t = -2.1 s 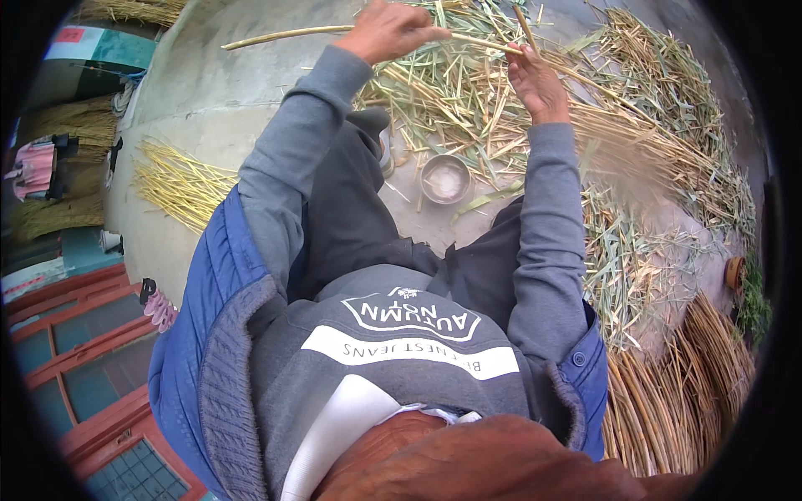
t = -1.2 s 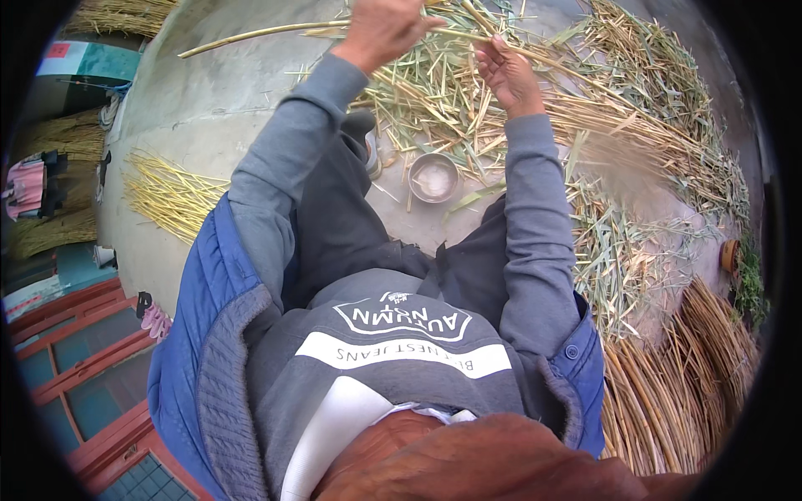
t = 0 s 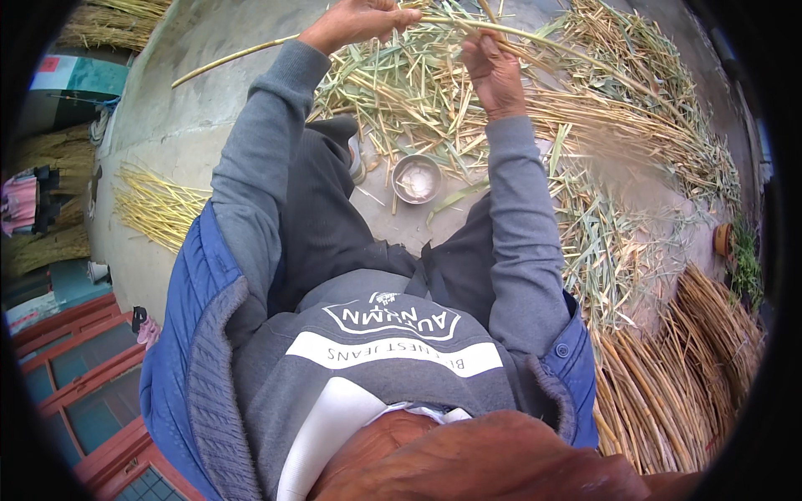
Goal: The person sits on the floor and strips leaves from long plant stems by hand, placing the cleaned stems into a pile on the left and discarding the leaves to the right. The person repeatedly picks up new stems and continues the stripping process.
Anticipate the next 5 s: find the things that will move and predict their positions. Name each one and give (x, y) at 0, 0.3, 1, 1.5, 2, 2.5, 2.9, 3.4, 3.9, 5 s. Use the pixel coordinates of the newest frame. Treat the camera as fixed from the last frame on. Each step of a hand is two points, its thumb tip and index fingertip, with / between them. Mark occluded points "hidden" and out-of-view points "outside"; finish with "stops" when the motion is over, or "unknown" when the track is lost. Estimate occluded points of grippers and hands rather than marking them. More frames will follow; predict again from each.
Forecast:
long yellow-green plant stem: (482, 25) (481, 29) (465, 43) (459, 48) (436, 45) (439, 51) (429, 46) (430, 51) (422, 33) (432, 41)
left hand: (415, 16)/(402, 32) (401, 21)/(390, 27) (430, 52)/(419, 47) (434, 57)/(430, 51) (408, 54)/(407, 42) (401, 32)/(399, 35) (406, 38)/(402, 41) (382, 19)/(378, 23) (389, 44)/(378, 36) (426, 49)/(422, 43)
right hand: (484, 39)/(477, 29) (545, 56)/(527, 48) (477, 43)/(469, 37) (491, 41)/(486, 41) (523, 45)/(518, 44) (532, 46)/(526, 42) (531, 45)/(526, 38) (531, 46)/(526, 39) (511, 36)/(511, 37) (500, 34)/(497, 35)

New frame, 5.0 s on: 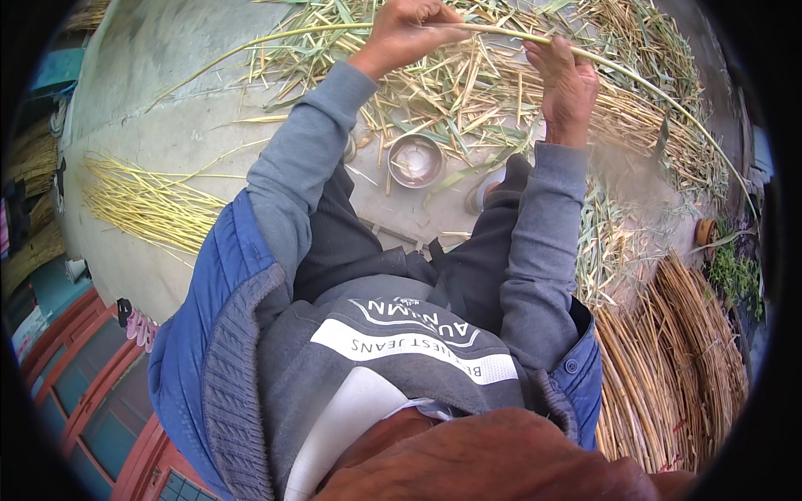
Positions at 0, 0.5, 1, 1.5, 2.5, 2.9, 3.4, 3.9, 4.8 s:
long yellow-green plant stem: (470, 28) (443, 27) (448, 13) (423, 14) (441, 27) (448, 28) (444, 33) (432, 24) (420, 27)
left hand: (461, 35)/(456, 26) outside (456, 14)/(451, 0) outside (455, 32)/(448, 25) (458, 29)/(451, 21) outside (418, 26)/(408, 18) (462, 38)/(457, 35)
right hand: (559, 41)/(551, 37) (578, 60)/(574, 52) (517, 26)/(515, 20) (542, 30)/(537, 25) (508, 26)/(502, 22) (522, 32)/(514, 26) (548, 42)/(539, 36) (527, 31)/(521, 28) (506, 34)/(498, 27)

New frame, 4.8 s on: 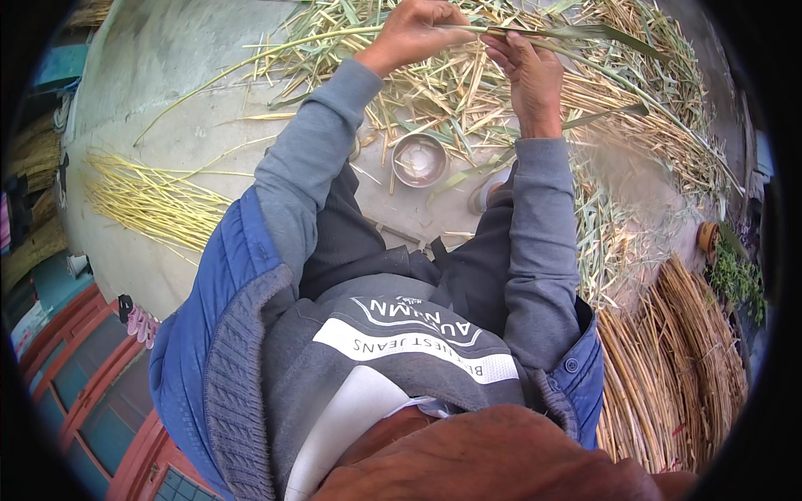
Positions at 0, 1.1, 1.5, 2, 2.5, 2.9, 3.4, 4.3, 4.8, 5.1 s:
long yellow-green plant stem: (426, 26) (416, 30) (408, 27) (408, 30) (415, 35) (423, 38) (412, 38) (380, 22) (384, 26) (379, 30)
left hand: (467, 38)/(462, 34) (416, 9)/(412, 11) outside (398, 35)/(389, 34) (461, 40)/(457, 37) (460, 27)/(454, 27) outside/(392, 1) (376, 23)/(367, 26) (442, 28)/(437, 30) (436, 23)/(430, 25)
right hand: (512, 34)/(503, 27) (541, 38)/(530, 32) (534, 39)/(528, 34) (544, 31)/(536, 32) (511, 28)/(504, 29) (523, 36)/(515, 33) (532, 34)/(528, 34) (530, 25)/(523, 28) (489, 26)/(476, 23) (484, 30)/(481, 27)

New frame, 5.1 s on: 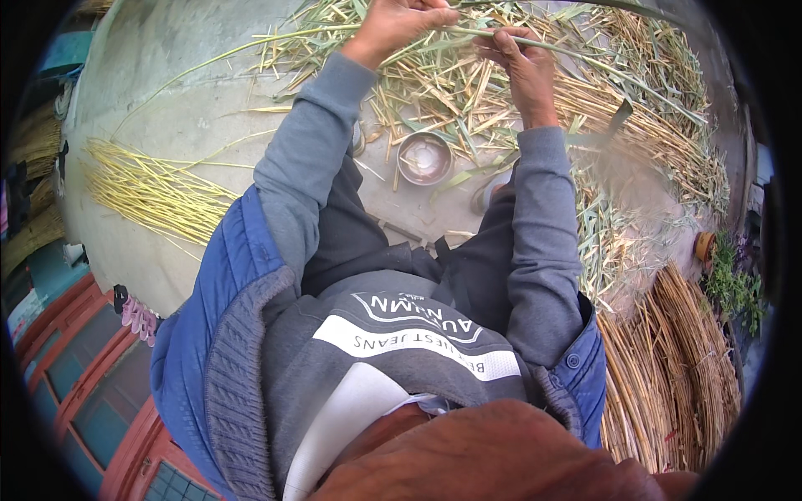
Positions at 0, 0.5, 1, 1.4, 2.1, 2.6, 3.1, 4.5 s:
long yellow-green plant stem: (395, 26) (382, 24) (391, 47) (365, 16) (358, 29) (375, 34) (375, 31) (357, 54)
left hand: (453, 23)/(446, 25) (429, 28)/(425, 24) outside (443, 25)/(425, 19) (470, 24)/(460, 22) (488, 34)/(486, 37) outside (492, 51)/(486, 37)
right hand: (500, 34)/(497, 30) (523, 32)/(512, 24) (541, 43)/(538, 41) (540, 37)/(535, 35) (526, 31)/(523, 24) (528, 47)/(522, 39) (542, 54)/(537, 47) (535, 38)/(528, 39)

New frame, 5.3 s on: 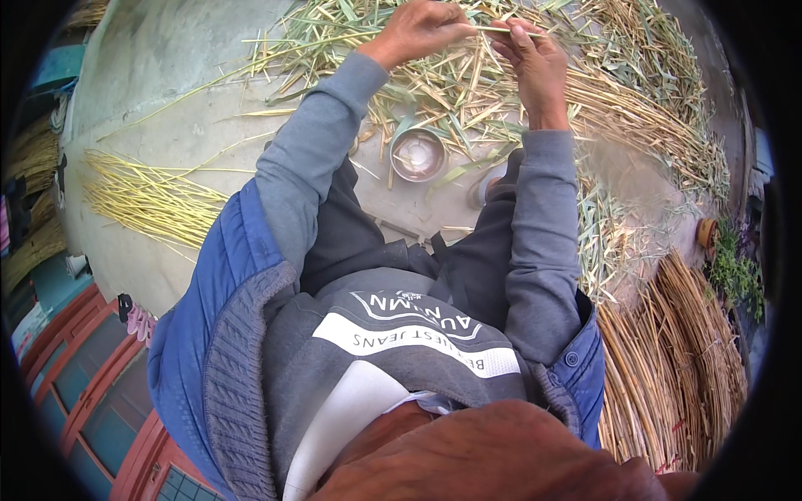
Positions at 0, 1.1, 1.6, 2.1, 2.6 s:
long yellow-green plant stem: (332, 44) (257, 78) (257, 62) (147, 128) (181, 219)
left hand: (468, 33)/(456, 34) (479, 50)/(459, 39) (275, 76)/(263, 78) (150, 135)/(145, 138) (214, 213)/(212, 217)
right hand: (517, 26)/(510, 22) (518, 31)/(510, 37) (674, 106)/(663, 99) (602, 98)/(591, 98) (288, 267)/(280, 220)

